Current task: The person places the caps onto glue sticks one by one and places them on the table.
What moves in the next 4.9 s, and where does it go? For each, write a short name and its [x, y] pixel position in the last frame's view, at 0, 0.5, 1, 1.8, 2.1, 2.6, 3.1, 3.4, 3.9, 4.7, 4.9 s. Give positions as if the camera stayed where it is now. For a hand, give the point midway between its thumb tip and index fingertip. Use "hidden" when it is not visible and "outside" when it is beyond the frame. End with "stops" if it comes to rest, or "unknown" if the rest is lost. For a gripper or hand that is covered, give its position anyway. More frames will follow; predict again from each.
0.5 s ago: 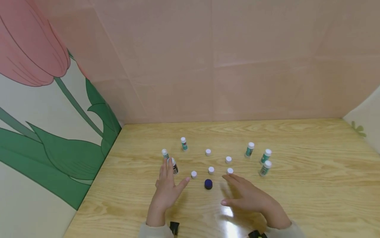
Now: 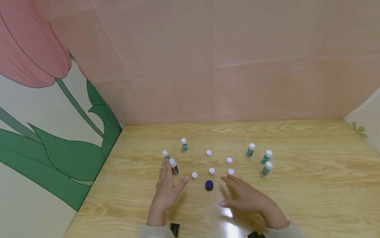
right hand: [231, 189] [229, 190] [225, 191] [222, 190] [220, 190] [218, 190] [216, 189] [215, 190] [212, 190] [215, 190] [216, 190]

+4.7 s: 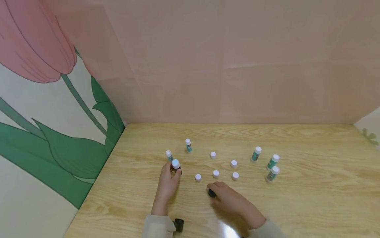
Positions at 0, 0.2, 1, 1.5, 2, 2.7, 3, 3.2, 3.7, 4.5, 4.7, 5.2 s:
dark blue glue stick: [177, 169] [177, 169] [181, 170] [183, 172] [184, 172] [188, 175] [189, 177] [190, 178] [191, 180] [194, 183] [195, 185] [197, 187]
dark blue cap: [211, 193] [212, 194] [214, 196] [216, 199] [218, 198] [217, 193] [216, 192] [216, 191] [216, 190] stops
left hand: [187, 166] [188, 166] [194, 168] [195, 170] [197, 170] [201, 174] [203, 177] [203, 177] [204, 180] [207, 183] [208, 184] [211, 186]
right hand: [219, 194] [220, 194] [224, 199] [226, 200] [228, 201] [227, 196] [226, 195] [226, 194] [227, 192] [228, 190] stops

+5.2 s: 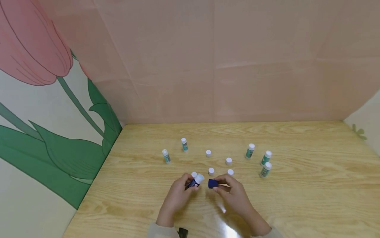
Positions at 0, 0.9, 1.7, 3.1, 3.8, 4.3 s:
dark blue glue stick: [193, 184] [196, 186] [197, 189] [199, 191] stops
left hand: [206, 183] [211, 187] [212, 190] [214, 193] stops

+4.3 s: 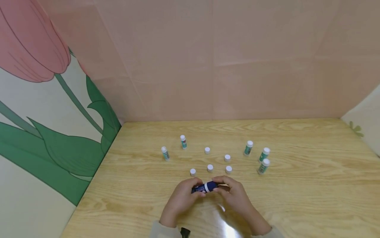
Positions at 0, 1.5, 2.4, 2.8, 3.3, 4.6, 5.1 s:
dark blue glue stick: [200, 189] [204, 190] [207, 192] stops
dark blue cap: [212, 186] [214, 189] [216, 191] stops
left hand: [215, 190] [219, 192] stops
right hand: [223, 185] [226, 189] [228, 191] [229, 190] [234, 188] [252, 181] [258, 180]

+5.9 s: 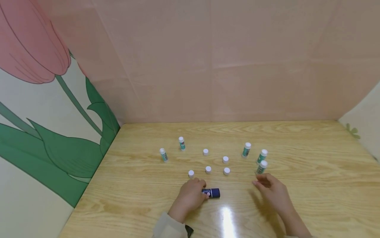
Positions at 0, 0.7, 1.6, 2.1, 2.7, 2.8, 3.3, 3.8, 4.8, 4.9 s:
left hand: [217, 192] [213, 185] [208, 176] [206, 175] stops
right hand: [265, 179] [268, 176] [272, 173] [272, 170] [270, 167] stops

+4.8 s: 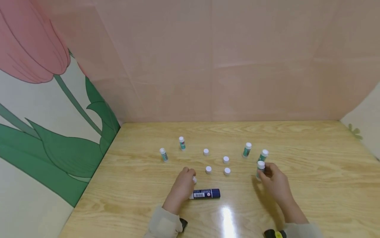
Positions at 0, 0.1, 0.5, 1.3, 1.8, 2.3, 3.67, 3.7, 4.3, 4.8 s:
white cap: [195, 179] [195, 178] [196, 176] [201, 175] [205, 176] [207, 176] [212, 178] [213, 178] [217, 180] [218, 181]
green glue stick: [260, 170] [260, 170] [260, 170] [251, 173] [247, 175] [246, 175] [242, 179] [242, 179] [240, 181] [239, 182]
left hand: [205, 178] [205, 176] [205, 174] [211, 174] [214, 175] [217, 175] [222, 178] [222, 178] [226, 179] [228, 181]
right hand: [269, 167] [269, 168] [269, 167] [260, 174] [256, 175] [254, 176] [249, 180] [249, 180] [247, 182] [245, 184]

